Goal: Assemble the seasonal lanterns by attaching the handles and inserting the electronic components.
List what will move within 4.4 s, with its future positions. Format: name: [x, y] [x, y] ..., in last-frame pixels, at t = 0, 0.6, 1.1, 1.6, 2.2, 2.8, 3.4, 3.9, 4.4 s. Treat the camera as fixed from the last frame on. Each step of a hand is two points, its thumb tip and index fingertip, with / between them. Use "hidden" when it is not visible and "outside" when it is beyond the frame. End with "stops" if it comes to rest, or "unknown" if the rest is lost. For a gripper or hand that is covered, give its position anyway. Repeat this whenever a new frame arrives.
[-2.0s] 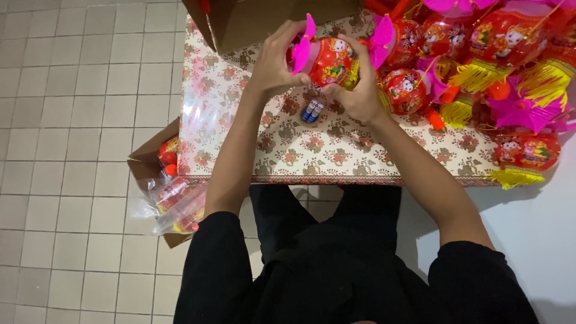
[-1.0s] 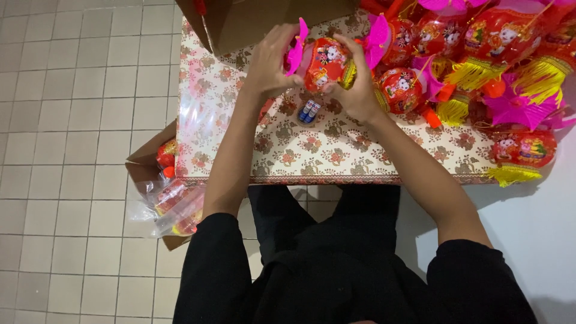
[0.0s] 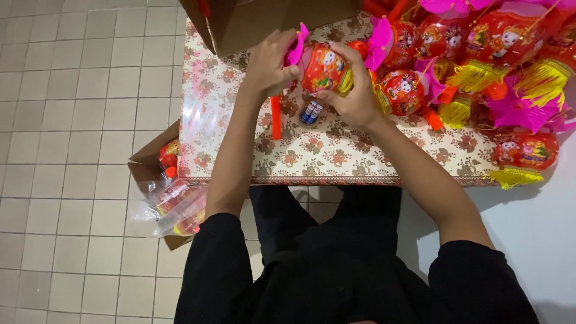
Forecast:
red lantern body with yellow tassel: [324, 69] [328, 64] [320, 67] [326, 68] [331, 65] [321, 68] [356, 45] [345, 48] [354, 59]
pink lantern roof: [296, 49] [298, 46] [293, 48] [299, 45] [299, 45] [285, 48] [280, 33] [280, 30] [280, 38]
orange lantern handle: [275, 117] [284, 117] [287, 111] [290, 114] [292, 115] [290, 114] [287, 110] [294, 112] [294, 115]
left hand: [297, 71]/[300, 50] [301, 75]/[305, 42] [294, 49]/[296, 60] [298, 68]/[298, 55] [301, 66]/[306, 54] [279, 23]/[287, 57] [293, 24]/[294, 40] [271, 37]/[299, 0] [249, 14]/[304, 14]
right hand: [318, 90]/[335, 46] [330, 82]/[340, 35] [317, 91]/[317, 69] [319, 89]/[335, 45] [333, 89]/[363, 21] [332, 81]/[321, 74] [351, 61]/[382, 28] [344, 68]/[366, 26] [370, 73]/[367, 33]

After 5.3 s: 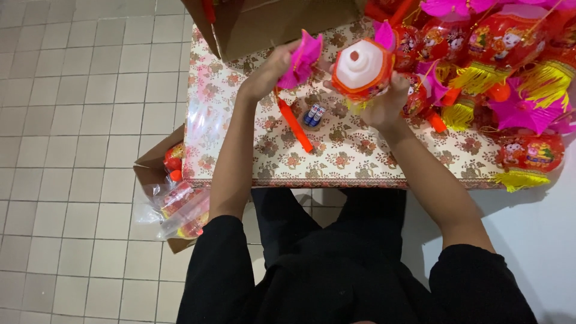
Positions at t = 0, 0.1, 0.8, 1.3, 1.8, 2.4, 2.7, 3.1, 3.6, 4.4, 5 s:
red lantern body with yellow tassel: [362, 69] [364, 67] [368, 65] [373, 69] [382, 58] [362, 46] [367, 43] [368, 42] [369, 42] [364, 48] [350, 59]
pink lantern roof: [301, 60] [305, 63] [310, 63] [308, 54] [305, 48] [301, 40] [305, 41] [305, 43] [303, 43] [303, 44] [310, 53]
orange lantern handle: [294, 125] [295, 126] [299, 128] [295, 126] [298, 114] [294, 118] [298, 117] [297, 118] stops
left hand: [288, 57]/[323, 54] [297, 65]/[323, 53] [303, 88]/[328, 51] [337, 87]/[306, 21] [332, 75]/[294, 31] [330, 70]/[293, 7] [331, 76]/[300, 8] [329, 77]/[303, 8] [328, 78]/[303, 6] [321, 84]/[305, 5] [330, 88]/[323, 18]
right hand: [363, 109]/[396, 77] [398, 69]/[351, 42] [402, 65]/[355, 44] [407, 67]/[356, 46] [417, 63]/[367, 37] [364, 67]/[381, 19] [370, 66]/[387, 18] [371, 65]/[388, 17] [371, 66]/[388, 17] [371, 70]/[384, 21] [351, 85]/[362, 35]

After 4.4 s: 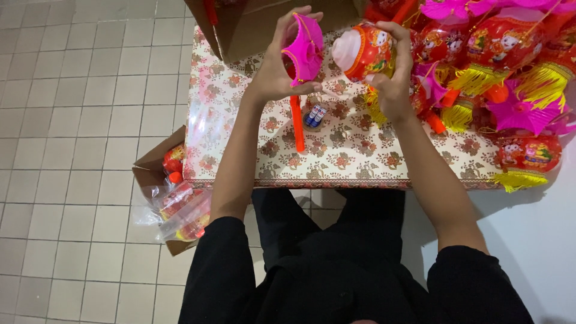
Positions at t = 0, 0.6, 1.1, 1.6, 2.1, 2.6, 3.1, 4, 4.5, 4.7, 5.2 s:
red lantern body with yellow tassel: [364, 53] [350, 64] [351, 66] [349, 64] [345, 70] [346, 72] [350, 63] [340, 63] [337, 62] [339, 66] [332, 62]
pink lantern roof: [305, 49] [311, 58] [312, 61] [315, 64] [310, 62] [311, 65] [313, 64] [306, 58] [302, 58] [305, 63] [299, 54]
left hand: [322, 88]/[308, 11] [331, 91]/[325, 24] [332, 96]/[328, 30] [334, 93]/[327, 34] [328, 91]/[326, 34] [326, 99]/[326, 40] [331, 87]/[324, 32] [331, 92]/[322, 32] [324, 90]/[316, 31] [323, 94]/[317, 36] [317, 93]/[315, 32]
right hand: [371, 75]/[384, 28] [352, 89]/[362, 40] [347, 90]/[361, 44] [354, 76]/[361, 38] [339, 88]/[355, 42] [338, 90]/[353, 46] [365, 60]/[367, 31] [332, 92]/[355, 39] [336, 94]/[359, 35] [343, 81]/[358, 38] [321, 98]/[348, 44]

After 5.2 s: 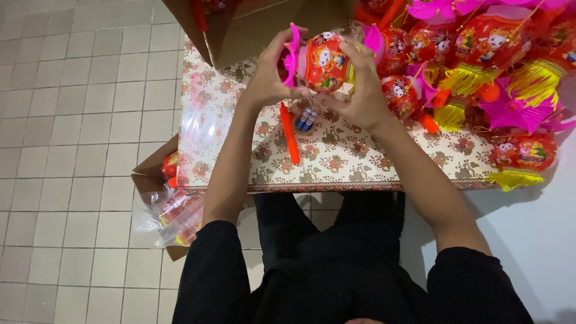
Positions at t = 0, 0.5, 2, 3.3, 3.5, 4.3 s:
red lantern body with yellow tassel: [325, 63] [335, 68] [333, 70] [356, 64] [357, 66] [359, 72]
pink lantern roof: [292, 56] [304, 61] [304, 62] [347, 40] [354, 43] [358, 53]
orange lantern handle: [290, 133] [288, 131] [290, 128] [297, 89] [294, 99] [287, 102]
left hand: [310, 94]/[307, 34] [322, 102]/[312, 32] [315, 106]/[310, 29] [318, 79]/[309, 26] [318, 76]/[315, 37] [310, 63]/[305, 65]
right hand: [316, 99]/[340, 44] [341, 75]/[354, 38] [333, 74]/[344, 52] [380, 51]/[344, 41] [374, 89]/[350, 47] [388, 59]/[336, 70]

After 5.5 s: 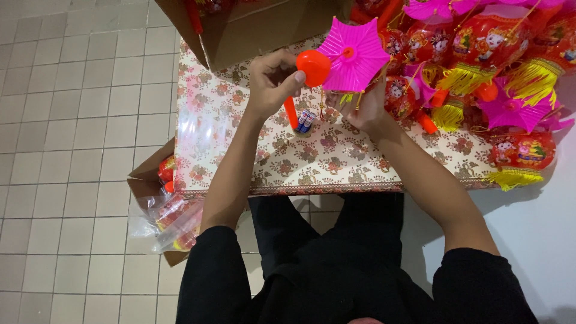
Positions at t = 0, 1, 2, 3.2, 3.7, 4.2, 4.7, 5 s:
red lantern body with yellow tassel: [355, 74] [357, 60] [351, 56] [340, 47] [324, 61] [307, 75] stops
pink lantern roof: [352, 55] [353, 39] [344, 34] [328, 18] [312, 33] [290, 59] stops
orange lantern handle: [290, 108] [283, 89] [290, 88] [285, 64] [275, 66] [306, 76] [302, 63] [308, 67]
left hand: [305, 72]/[307, 73] [305, 58]/[300, 54] [315, 65]/[298, 29] [295, 66]/[290, 48] [266, 36]/[272, 39] [300, 53]/[307, 54] [293, 45]/[302, 44] [296, 48]/[300, 52]
right hand: [386, 68]/[335, 63] [386, 54]/[340, 56] [380, 49]/[342, 41] [356, 56]/[338, 45] [322, 71]/[345, 50] [315, 83]/[327, 52] [316, 82]/[315, 78] [314, 88]/[325, 75]

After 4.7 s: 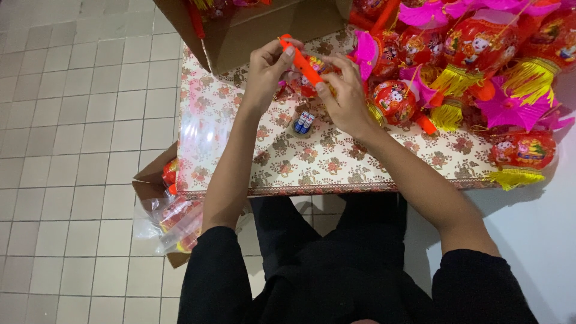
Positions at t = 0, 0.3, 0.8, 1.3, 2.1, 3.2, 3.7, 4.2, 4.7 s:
orange lantern handle: [304, 66] [310, 70] [305, 66] [305, 68] [311, 72] [320, 70] [287, 62] [299, 71] [311, 82]
blue and white battery: [301, 122] [301, 122] [301, 122] [301, 122] [301, 122] [301, 122] [301, 122] [330, 78] [336, 75]
blue and white battery: [307, 124] [307, 124] [307, 124] [307, 124] [307, 124] [307, 124] [307, 124] [329, 96] [337, 102]
left hand: [295, 49]/[304, 48] [299, 51]/[303, 55] [289, 44]/[300, 44] [294, 47]/[304, 46] [298, 52]/[302, 50] [319, 67]/[328, 57] [282, 44]/[291, 37] [299, 57]/[289, 74] [313, 77]/[307, 85]
right hand: [319, 84]/[318, 81] [317, 90]/[327, 78] [321, 87]/[313, 81] [324, 87]/[314, 91] [314, 90]/[324, 83] [324, 82]/[321, 78] [296, 110]/[303, 108] [341, 77]/[338, 74] [344, 76]/[341, 68]

